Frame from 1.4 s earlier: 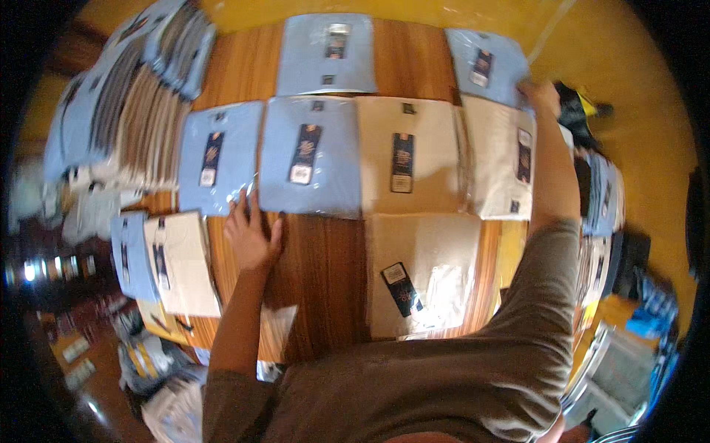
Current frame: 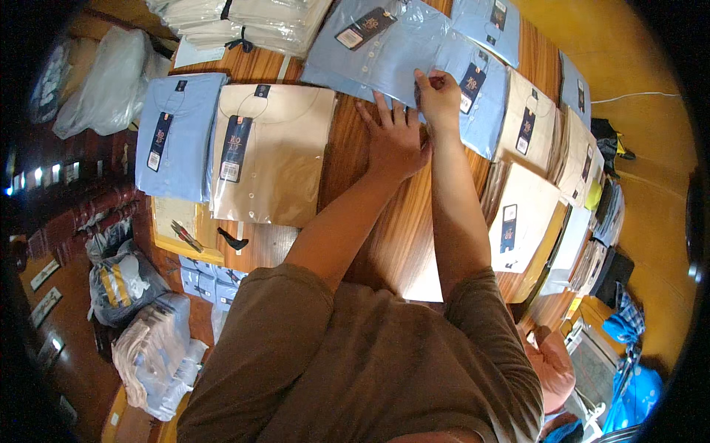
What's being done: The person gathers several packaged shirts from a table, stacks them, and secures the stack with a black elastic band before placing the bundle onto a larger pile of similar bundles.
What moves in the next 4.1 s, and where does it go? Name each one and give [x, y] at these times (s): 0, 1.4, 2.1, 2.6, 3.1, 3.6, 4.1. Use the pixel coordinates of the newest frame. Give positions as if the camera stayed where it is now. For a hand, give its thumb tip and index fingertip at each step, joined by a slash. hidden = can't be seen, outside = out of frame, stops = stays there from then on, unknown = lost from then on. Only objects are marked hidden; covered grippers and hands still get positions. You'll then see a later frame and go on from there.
packaged light blue shirt: [375, 47] [351, 48] [351, 48] [351, 48] [351, 48] hidden hidden
packaged light blue shirt: [575, 89] [565, 88] [565, 87] [588, 77] [458, 12] [371, 43] [364, 43]
left hand: [431, 139]/[408, 104] [394, 132]/[385, 94] [396, 131]/[386, 96] [405, 131]/[394, 93] [418, 129]/[400, 91] [427, 141]/[412, 102] [424, 134]/[405, 90]
right hand: [420, 70]/[427, 75] [577, 115]/[579, 115] [570, 109]/[572, 107] [600, 85]/[610, 81] [496, 36]/[495, 39] [401, 65]/[418, 70] [400, 255]/[415, 233]

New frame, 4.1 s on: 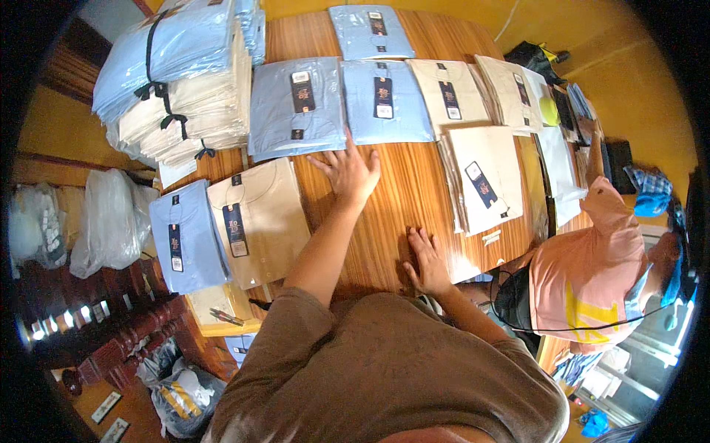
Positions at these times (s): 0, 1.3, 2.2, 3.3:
left hand: [374, 153]/[340, 128] [376, 204]/[351, 185] [382, 199]/[360, 177] [394, 204]/[392, 184]
right hand: [406, 258]/[408, 234] [403, 298]/[389, 265] [401, 270]/[393, 251] [398, 269]/[397, 244]

